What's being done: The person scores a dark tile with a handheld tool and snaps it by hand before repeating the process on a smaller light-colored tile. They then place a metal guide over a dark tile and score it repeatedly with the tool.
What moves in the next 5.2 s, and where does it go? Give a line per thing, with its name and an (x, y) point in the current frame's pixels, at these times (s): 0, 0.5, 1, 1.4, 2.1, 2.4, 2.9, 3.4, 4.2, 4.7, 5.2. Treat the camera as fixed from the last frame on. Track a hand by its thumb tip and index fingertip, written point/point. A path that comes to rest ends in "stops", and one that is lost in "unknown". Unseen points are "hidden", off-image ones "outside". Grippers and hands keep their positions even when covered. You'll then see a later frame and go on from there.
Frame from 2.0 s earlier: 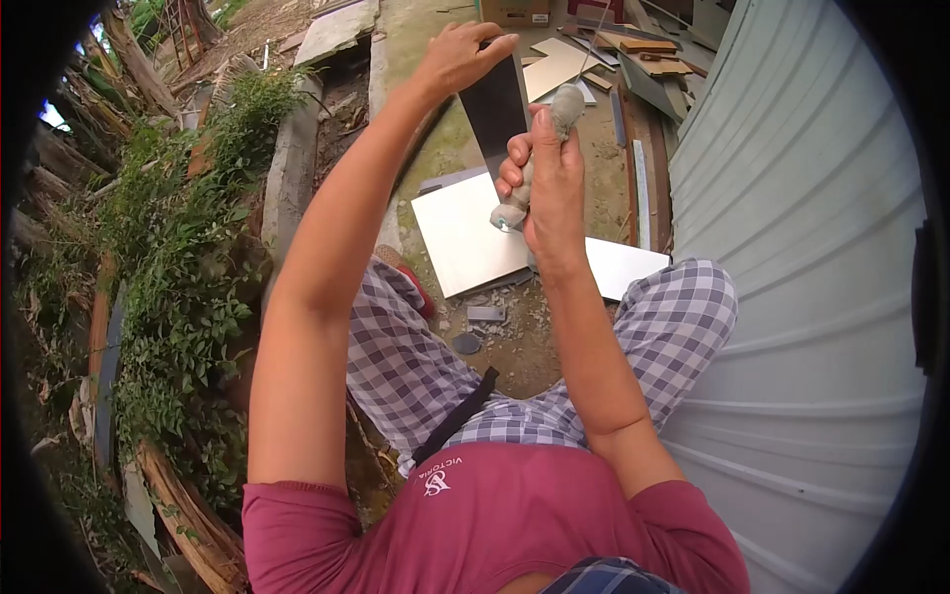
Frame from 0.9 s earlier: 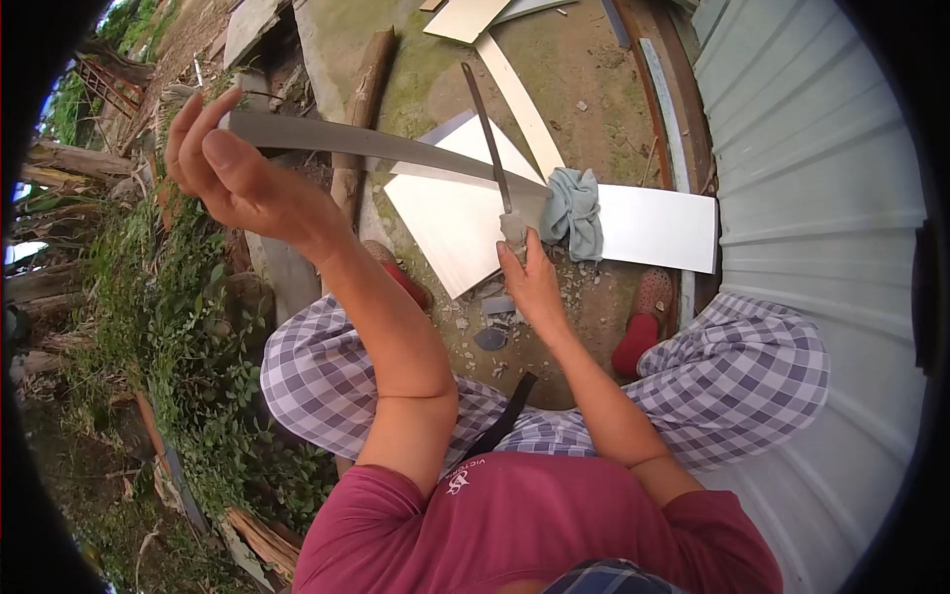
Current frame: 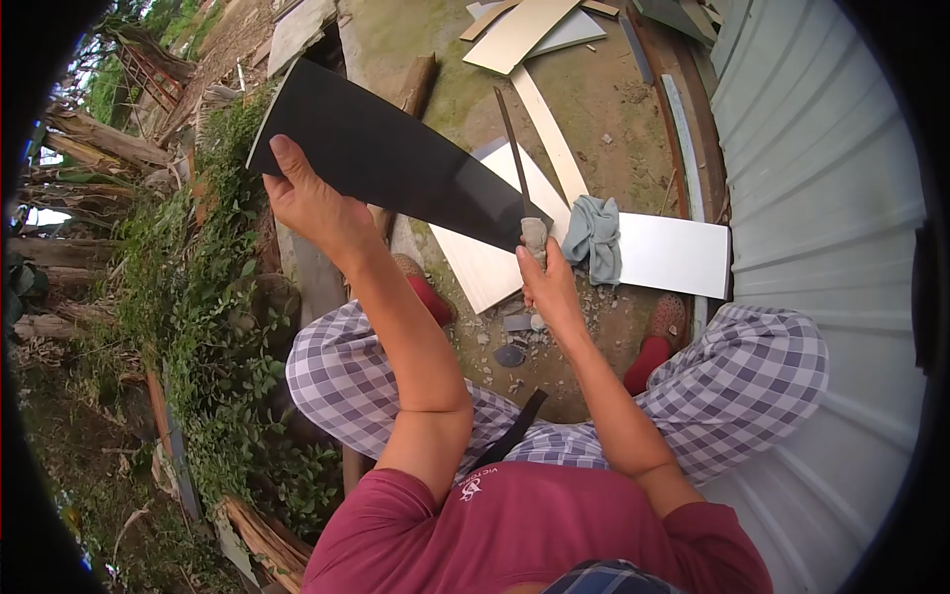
long dark tile: (401, 160) (434, 171) (418, 155) (412, 146) (403, 155) (399, 159) stops
metal file with wrapped handle: (528, 211) (515, 216) (503, 213) (503, 220) (509, 233) (519, 226) (518, 231) (523, 226) (544, 258) (545, 254) (546, 250)
left hand: (277, 138)/(291, 128) (267, 172)/(303, 137) (273, 155)/(318, 127) (268, 141)/(318, 131) (261, 153)/(309, 143) (251, 160)/(304, 152) (254, 159)/(304, 159) (256, 160)/(303, 163) (257, 154)/(303, 160) (264, 151)/(311, 153) (260, 154)/(308, 161)
right hand: (518, 250)/(520, 244) (509, 258)/(512, 256) (501, 256)/(513, 238) (502, 259)/(506, 259) (506, 269)/(514, 260) (512, 261)/(512, 264) (510, 264)/(515, 271) (514, 261)/(516, 265) (532, 275)/(534, 281) stops

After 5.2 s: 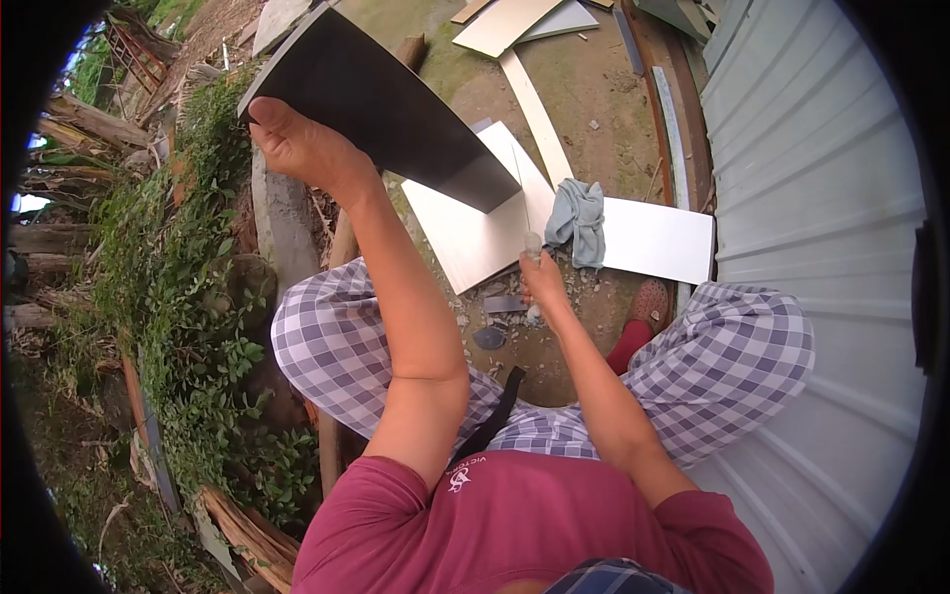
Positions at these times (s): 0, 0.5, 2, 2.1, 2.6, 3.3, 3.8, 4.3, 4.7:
metal file with wrapped handle: (530, 230) (525, 216) (497, 208) (496, 214) (498, 217) (527, 233) (517, 222) (512, 212) (520, 229)
right hand: (516, 251)/(517, 257) (512, 239)/(514, 245) (491, 244)/(492, 242) (487, 248)/(491, 243) (492, 249)/(497, 244) (517, 259)/(521, 266) (507, 246)/(511, 253) (502, 241)/(504, 245) (511, 254)/(512, 258)

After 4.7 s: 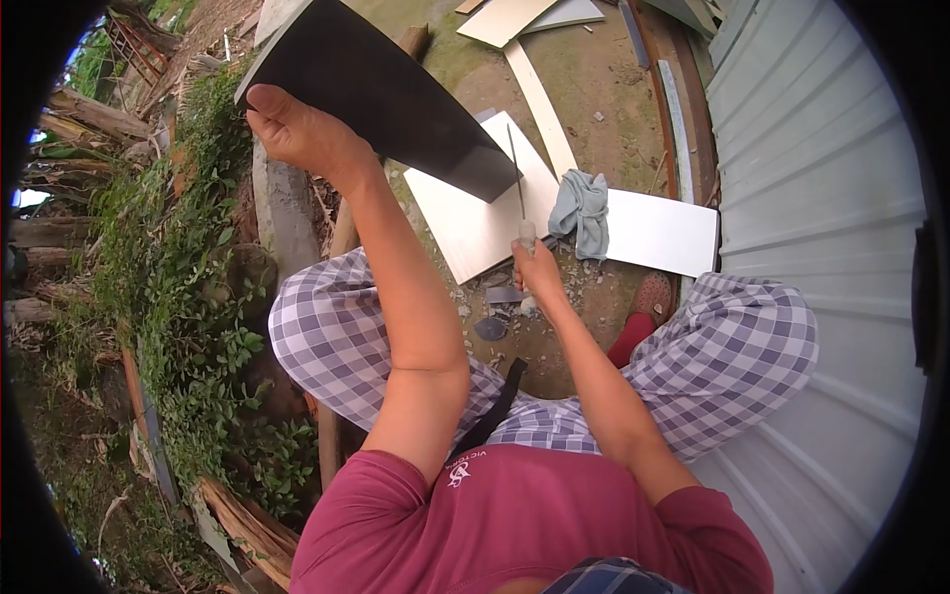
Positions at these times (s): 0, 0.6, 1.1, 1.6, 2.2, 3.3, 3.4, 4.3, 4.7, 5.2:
long dark tile: (387, 104) (387, 103) (386, 104) (383, 105) (385, 103) (395, 97) (399, 97) (416, 92) (461, 91) (455, 90)
metal file with wrapped handle: (524, 218) (506, 199) (501, 209) (502, 217) (520, 221) (519, 218) (520, 217) (525, 215) stops
left hand: (248, 97)/(292, 111) (258, 94)/(297, 111) (251, 97)/(294, 111) (247, 100)/(291, 115) (248, 99)/(291, 115) (263, 90)/(305, 106) (268, 84)/(308, 104) (297, 70)/(331, 94) (375, 65)/(398, 85) (375, 65)/(399, 66)
right hand: (514, 244)/(515, 248) (494, 228)/(497, 235) (491, 236)/(496, 241) (492, 245)/(497, 246) (507, 246)/(510, 254) stops

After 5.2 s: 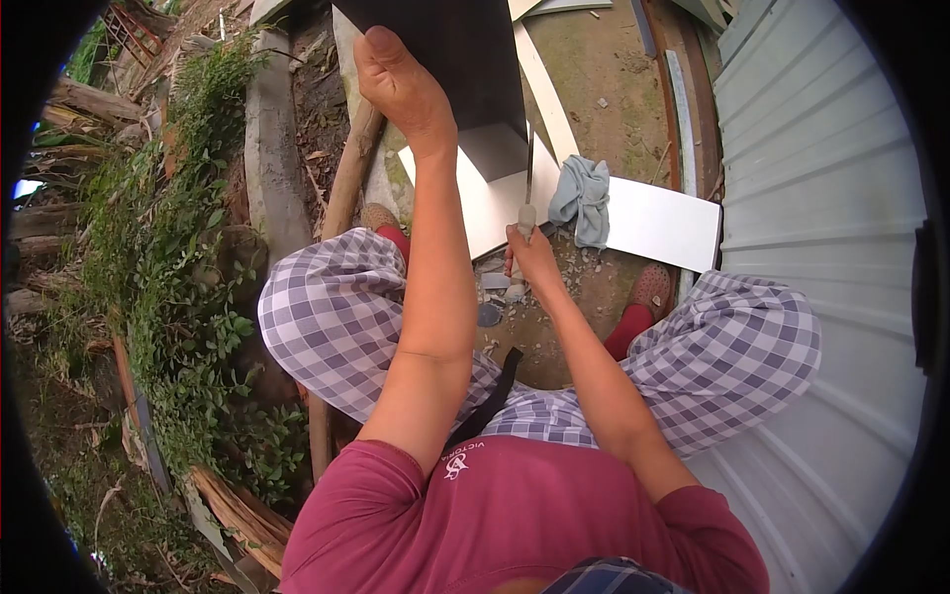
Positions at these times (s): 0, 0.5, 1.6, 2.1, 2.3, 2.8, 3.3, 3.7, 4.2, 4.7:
left hand: (379, 37)/(403, 40) (378, 37)/(400, 47) (391, 45)/(411, 72) (395, 52)/(416, 75) (394, 50)/(414, 76) (393, 50)/(414, 76) (395, 53)/(418, 63) (395, 50)/(418, 60) (394, 50)/(417, 76) (397, 51)/(421, 75)

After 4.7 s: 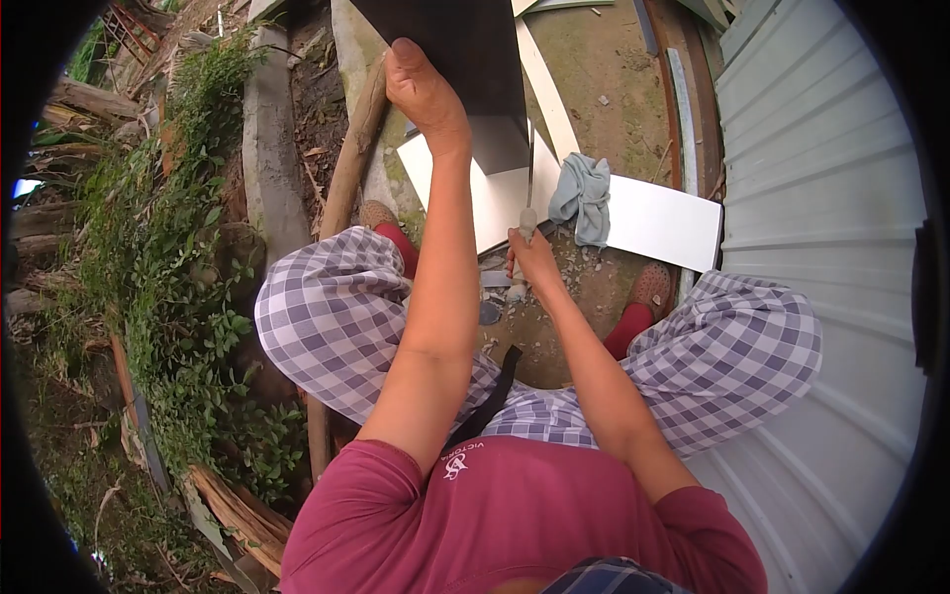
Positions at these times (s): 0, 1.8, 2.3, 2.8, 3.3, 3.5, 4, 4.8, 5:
left hand: (398, 46)/(422, 71) (408, 54)/(432, 77) (402, 52)/(426, 78) (412, 59)/(433, 83) (421, 60)/(439, 88) stops

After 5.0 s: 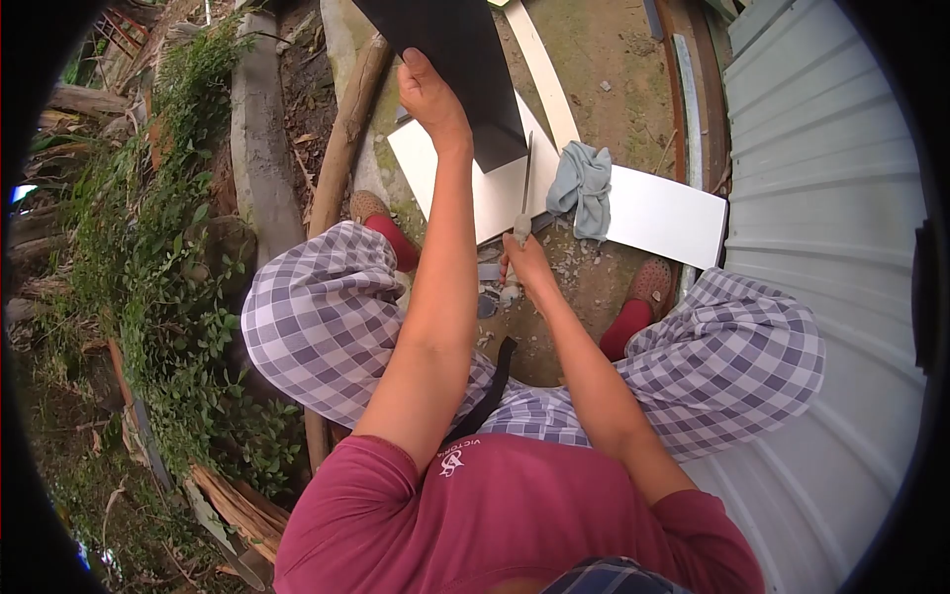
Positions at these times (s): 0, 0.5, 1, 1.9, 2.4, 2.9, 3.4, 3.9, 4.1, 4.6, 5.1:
long dark tile: (463, 64) (460, 63) (461, 72) (472, 110) (506, 150) (523, 164) (514, 170) (426, 191) (423, 190) (393, 193) (393, 185)
metal file with wrapped handle: (524, 212) (519, 202) (520, 203) (572, 185) (548, 206) (554, 212) (544, 190) (457, 215) (489, 203) (491, 183) (538, 90)
left hand: (407, 53)/(429, 79) (405, 51)/(428, 79) (414, 58)/(434, 86) (430, 89)/(451, 106) (479, 114)/(485, 140) (497, 149)/(498, 178) (491, 189)/(483, 199) (384, 205)/(427, 224) (377, 201)/(421, 226) (373, 204)/(399, 222) (404, 207)/(384, 223)
right hand: (505, 232)/(507, 243) (502, 226)/(503, 236) (502, 226)/(503, 238) (562, 196)/(573, 200) (535, 221)/(537, 229) (536, 228)/(539, 232) (525, 210)/(521, 212) (463, 254)/(474, 211) (503, 230)/(511, 202) (511, 210)/(514, 185) (545, 121)/(545, 119)

